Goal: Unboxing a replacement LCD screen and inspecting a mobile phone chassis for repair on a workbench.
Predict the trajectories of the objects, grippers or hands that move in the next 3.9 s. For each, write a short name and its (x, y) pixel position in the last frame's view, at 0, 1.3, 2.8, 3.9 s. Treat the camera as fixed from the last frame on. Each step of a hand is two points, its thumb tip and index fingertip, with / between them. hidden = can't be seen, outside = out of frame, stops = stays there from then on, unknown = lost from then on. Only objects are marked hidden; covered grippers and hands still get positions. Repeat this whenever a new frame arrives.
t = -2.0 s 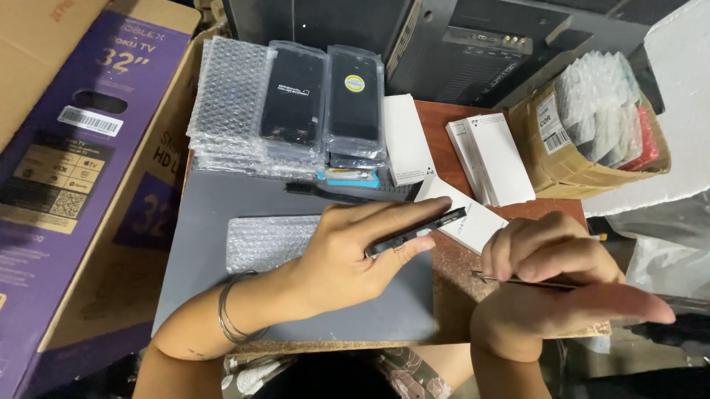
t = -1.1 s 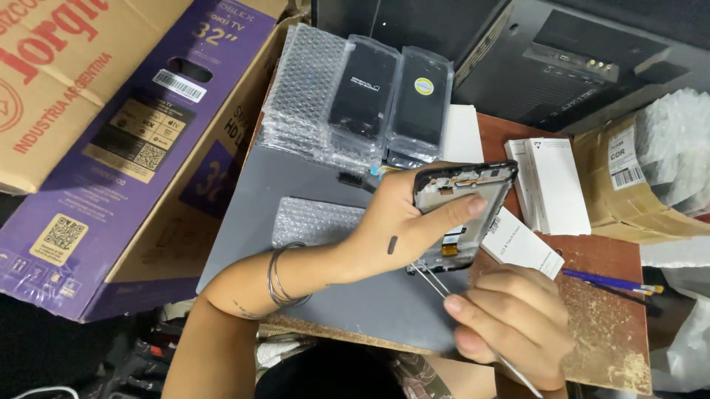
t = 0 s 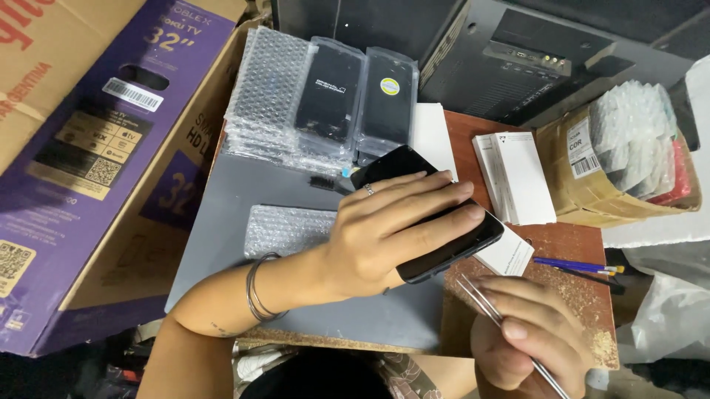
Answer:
black phone screen assembly: (427, 214) (423, 221) (413, 221) (426, 231)
metal tweezers: (517, 341) (522, 332) (564, 291) (565, 259)
left hand: (451, 235)/(474, 212) (442, 239)/(475, 219) (445, 233)/(465, 228) (421, 256)/(479, 240)
right hand: (518, 363)/(512, 324) (526, 371)/(530, 346) (542, 292)/(550, 284) (551, 273)/(546, 263)

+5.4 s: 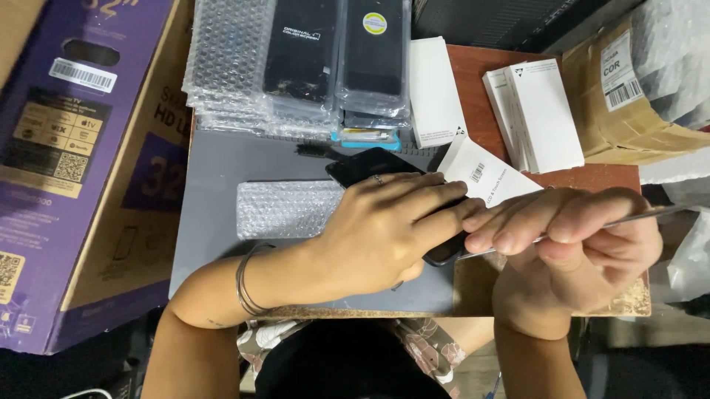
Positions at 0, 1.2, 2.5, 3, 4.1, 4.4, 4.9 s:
black phone screen assembly: (405, 204) (405, 203) (408, 214) (425, 232) (419, 223) (410, 206) (411, 216)
metal tweezers: (577, 231) (578, 254) (580, 265) (582, 248) (586, 244) (576, 297) (582, 216)
left hand: (412, 231)/(462, 213) (413, 221)/(469, 197) (418, 237)/(476, 212) (415, 254)/(473, 223) (417, 248)/(473, 223) (408, 232)/(473, 204) (413, 246)/(468, 221)
right hand: (557, 244)/(560, 237) (579, 265)/(587, 256) (562, 267)/(587, 264) (596, 258)/(580, 256) (577, 266)/(580, 249) (572, 311)/(593, 298) (549, 240)/(554, 226)

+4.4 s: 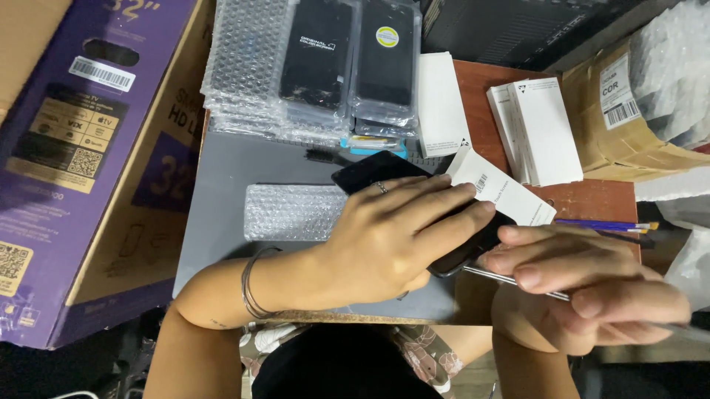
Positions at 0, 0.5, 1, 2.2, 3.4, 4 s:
black phone screen assembly: (422, 211) (422, 221) (458, 268) (461, 262) (437, 209) (426, 197)
metal tweezers: (582, 300) (588, 224) (584, 229) (584, 222) (523, 320) (579, 313)
left hand: (419, 235)/(484, 210) (422, 250)/(477, 227) (422, 276)/(467, 254) (421, 262)/(480, 253) (444, 209)/(466, 181) (456, 220)/(481, 189)
right hand: (579, 314)/(599, 302) (558, 246)/(561, 233) (554, 254)/(563, 242) (554, 246)/(560, 236) (507, 326)/(513, 337) (572, 322)/(588, 314)

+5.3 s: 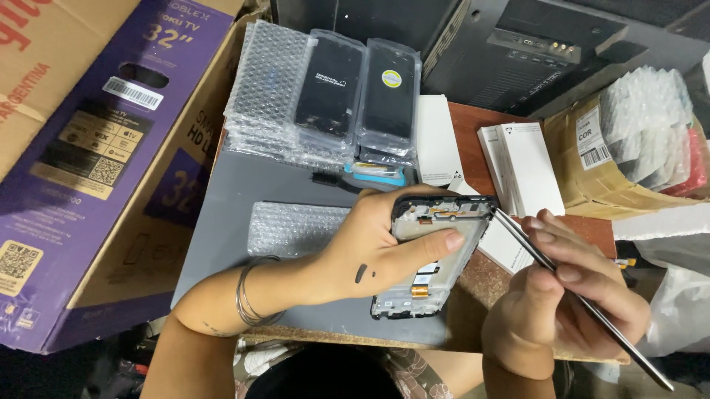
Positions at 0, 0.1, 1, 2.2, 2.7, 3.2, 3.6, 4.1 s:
black phone screen assembly: (433, 255) (432, 256) (433, 258) (443, 263) (414, 253) (407, 220) (398, 200) (374, 176)
metal tweezers: (581, 299) (582, 298) (586, 295) (553, 270) (542, 290) (517, 283) (512, 267) (531, 274)
left hand: (461, 235)/(471, 210) (460, 236)/(470, 212) (462, 239)/(472, 219) (455, 229)/(465, 192) (435, 202)/(448, 151) (402, 171)/(441, 162) (377, 154)/(452, 145) (340, 118)/(398, 114)
right hand: (540, 281)/(563, 278) (539, 277)/(559, 277) (544, 262)/(554, 267) (519, 239)/(541, 242) (514, 278)/(527, 272) (484, 266)/(492, 263) (469, 247)/(487, 241) (475, 258)/(493, 246)

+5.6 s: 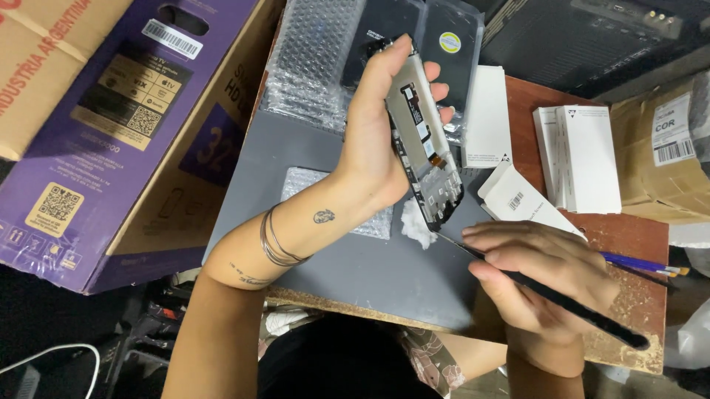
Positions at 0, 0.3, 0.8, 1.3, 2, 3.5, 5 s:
black phone screen assembly: (419, 135) (425, 138) (394, 121) (378, 103) (375, 104) (393, 117) (511, 191)
metal tweezers: (541, 289) (541, 292) (561, 244) (455, 233) (367, 225) stops
black cleaning brush: hidden hidden hidden hidden hidden (469, 215) (530, 197)
left hand: (401, 45)/(433, 74) (405, 49)/(439, 81) (349, 13)/(411, 46) outside/(445, 21) outside/(415, 8) (281, 63)/(396, 19) (476, 166)/(554, 123)
right hand: (471, 266)/(488, 256) (473, 264)/(490, 260) (507, 232)/(512, 231) (410, 216)/(413, 204) (437, 187)/(456, 179) (508, 202)/(499, 184) (563, 206)/(550, 176)

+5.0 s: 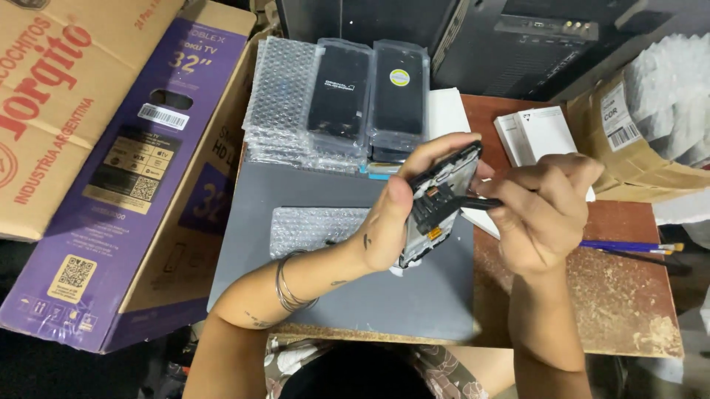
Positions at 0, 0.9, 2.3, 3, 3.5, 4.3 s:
black phone screen assembly: (438, 202) (467, 193) (437, 216) (462, 235) (455, 235) (443, 259)
black cleaning brush: (477, 203) (552, 142) (405, 230) hidden hidden hidden
bubble wrap sleeve: (322, 233) (322, 233) (321, 239) (323, 216) (329, 222) (340, 236)
left hand: (394, 188)/(469, 140) (434, 227)/(481, 152) (322, 265)/(337, 204) (329, 242)/(345, 191) (333, 243)/(352, 199) (343, 254)/(376, 209)
right hand: (502, 206)/(492, 181) (572, 162)/(549, 142) (438, 237)/(449, 243) (464, 257)/(481, 265) (461, 256)/(476, 266) (455, 266)/(460, 257)

